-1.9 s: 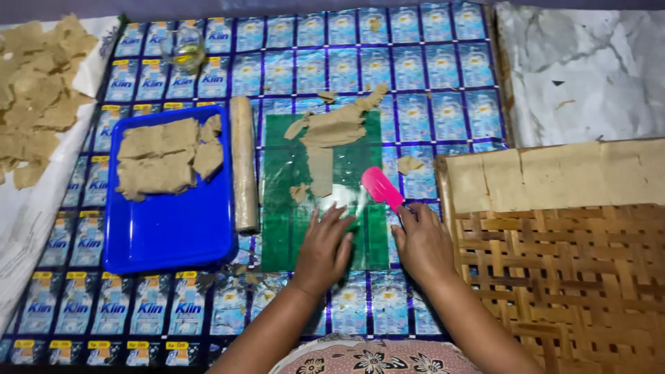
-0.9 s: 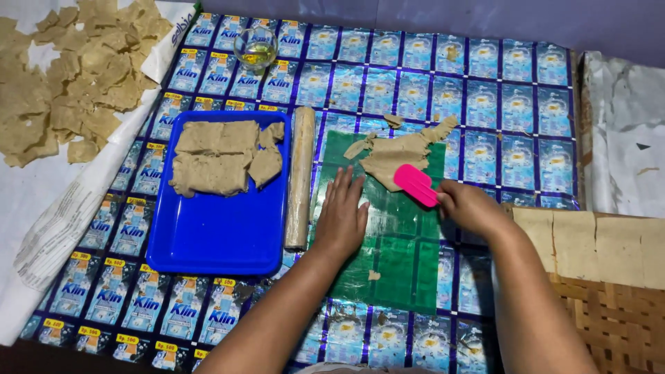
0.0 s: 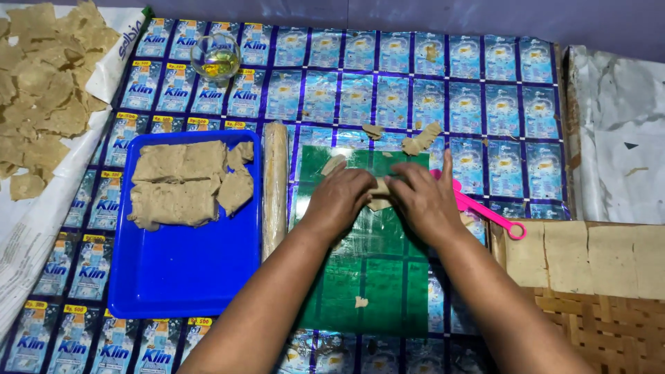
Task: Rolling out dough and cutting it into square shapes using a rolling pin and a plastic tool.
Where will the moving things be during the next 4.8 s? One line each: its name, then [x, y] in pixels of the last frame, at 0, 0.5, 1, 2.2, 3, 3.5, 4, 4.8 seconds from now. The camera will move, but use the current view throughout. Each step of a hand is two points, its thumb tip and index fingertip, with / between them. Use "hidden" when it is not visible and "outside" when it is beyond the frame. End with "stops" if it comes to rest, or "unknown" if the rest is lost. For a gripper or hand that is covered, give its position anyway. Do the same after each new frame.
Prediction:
cream rolling pin: [274, 191] [273, 184] [309, 249] [382, 189] [395, 178] [386, 200] [387, 218] [382, 195]
large beige dough sheet: [380, 191] [374, 192] [391, 209] stops
left hand: [370, 195]/[371, 185] [288, 230]/[273, 198] [295, 301]/[275, 277] [351, 168]/[344, 176] [360, 150]/[357, 116] [352, 190]/[348, 161] [352, 231]/[348, 202] [350, 176]/[347, 142]
right hand: [395, 195]/[387, 178] [404, 225]/[399, 210] [388, 243]/[380, 217] [418, 169]/[423, 178] [428, 151]/[433, 120] [414, 191]/[430, 161] [413, 234]/[435, 200] [409, 174]/[423, 142]

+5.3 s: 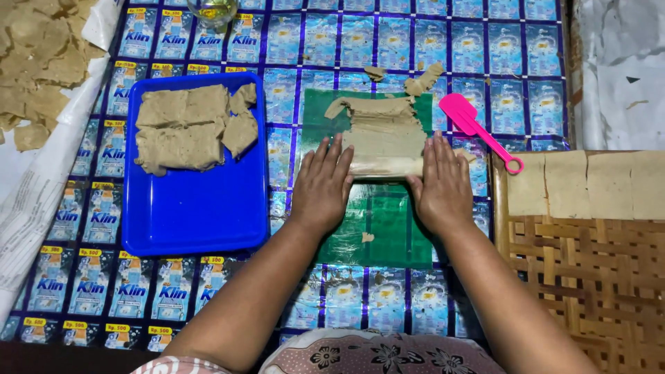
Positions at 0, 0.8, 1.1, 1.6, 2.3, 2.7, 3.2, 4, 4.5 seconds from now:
cream rolling pin: [384, 167] [382, 129] [383, 140] [385, 159] [328, 109] [346, 121] [343, 116] [350, 137] [458, 162]
small dough lump: [340, 177] [340, 177] [340, 177] [340, 177] [340, 177] [340, 177] [340, 177] [340, 177] [338, 158]
beige dough scrap: [431, 75] [431, 75] [431, 75] [431, 75] [456, 81] [377, 168] [364, 179] stops
beige dough scrap: [414, 87] [414, 87] [414, 87] [414, 87] [414, 87] [414, 87] [413, 84] [390, 167] [391, 179]
left hand: [351, 177]/[348, 147] [353, 93]/[344, 59] [354, 122]/[350, 92] [352, 181]/[350, 150] [306, 162]/[283, 133] [317, 169]/[298, 142] [315, 169]/[294, 141] [319, 179]/[301, 149] [342, 159]/[344, 147]
right hand: [410, 177]/[431, 141] [404, 94]/[417, 58] [404, 119]/[414, 83] [444, 81]/[448, 74] [447, 84]/[449, 88] [381, 168]/[381, 160] [419, 85]/[412, 73] [402, 166]/[404, 158] [488, 214]/[495, 184]

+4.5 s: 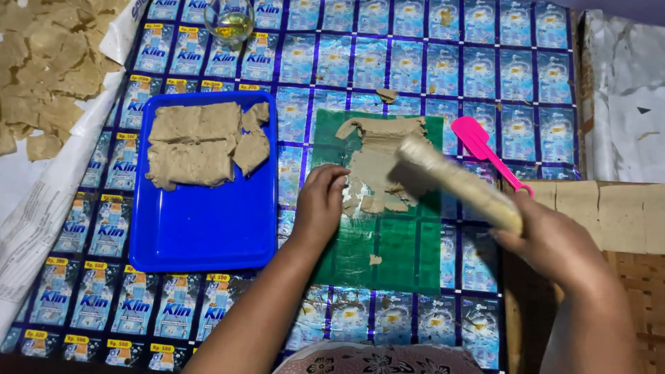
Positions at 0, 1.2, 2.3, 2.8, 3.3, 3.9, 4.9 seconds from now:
cream rolling pin: [462, 186] [447, 161] [385, 179] [387, 172] [396, 187] [444, 156] [394, 177]
small dough lump: [344, 183] [325, 163] stops
left hand: [347, 182]/[349, 170] [391, 191]/[391, 188] [358, 156]/[355, 132] [354, 140]/[349, 119] [372, 206]/[366, 179] [386, 186]/[388, 172] [364, 146]/[360, 121]
right hand: [492, 239]/[499, 209] [423, 230]/[433, 227] [411, 170]/[417, 147] [411, 146]/[424, 121] [425, 207]/[430, 170] [456, 199]/[481, 167] [417, 161]/[426, 135]

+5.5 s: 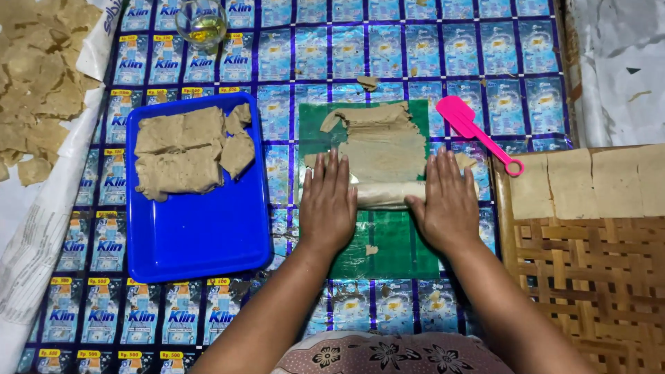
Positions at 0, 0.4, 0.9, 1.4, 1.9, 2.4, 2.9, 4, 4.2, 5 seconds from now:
pink plastic spatula: [478, 134] [478, 134] [478, 134] [478, 134] [478, 134] [478, 134] [478, 134] [478, 134] [478, 134] [459, 143]
cream rolling pin: [387, 195] [379, 149] [378, 191] [375, 240] [373, 200] [373, 162] [372, 185] [379, 170] [381, 172] [372, 210]
left hand: [355, 191]/[343, 158] [334, 94]/[311, 60] [344, 177]/[333, 147] [326, 255]/[335, 225] [341, 201]/[322, 172] [335, 127]/[318, 92] [337, 184]/[328, 159] [333, 154]/[321, 121] [338, 151]/[330, 119] [348, 240]/[328, 215]
right hand: [409, 197]/[433, 159] [405, 91]/[417, 63] [406, 172]/[415, 139] [431, 251]/[416, 219] [393, 209]/[416, 172] [393, 124]/[412, 87] [393, 187]/[417, 147] [403, 140]/[410, 115] [408, 133]/[416, 107] [456, 145]/[470, 133]

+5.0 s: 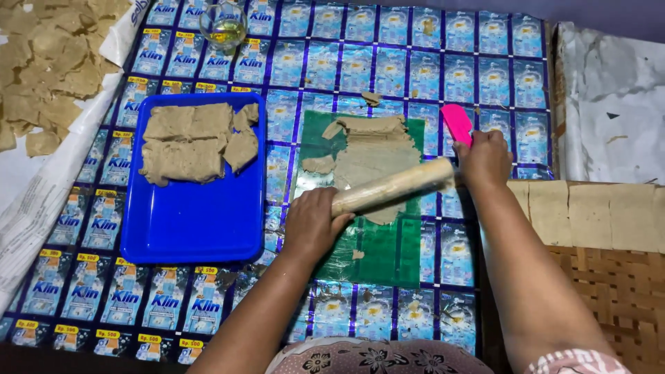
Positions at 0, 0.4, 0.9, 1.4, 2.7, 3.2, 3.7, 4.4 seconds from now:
pink plastic spatula: [464, 137] [471, 127] [469, 146] [459, 147] [383, 144] [449, 207] [432, 208] [389, 213]
cream rolling pin: [378, 191] [306, 139] stops
left hand: [352, 218]/[336, 192] [310, 185]/[282, 164] [307, 187]/[289, 168] stops
right hand: [461, 142]/[475, 132] [459, 140]/[473, 122] [470, 148]/[472, 143] [452, 152]/[457, 151] [378, 151]/[385, 148] [445, 210]/[449, 206] [426, 212]/[430, 209] [387, 216]/[389, 212]

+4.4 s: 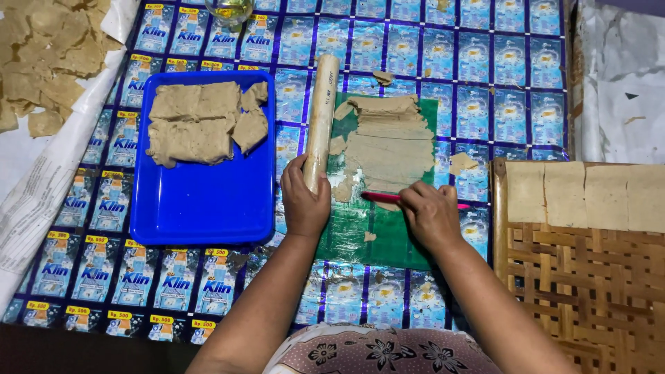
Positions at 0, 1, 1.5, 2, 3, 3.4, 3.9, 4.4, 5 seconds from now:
pink plastic spatula: [403, 201] [418, 224] [419, 202] [421, 177] [385, 219] [384, 209] [386, 189] [389, 165] [453, 221]
right hand: [400, 203]/[402, 199] [414, 224]/[425, 221] [415, 203]/[426, 201] [418, 180]/[429, 177] [381, 223]/[392, 216] [380, 213]/[392, 209] [382, 191]/[394, 187] [388, 166]/[398, 162] [453, 232]/[446, 209]

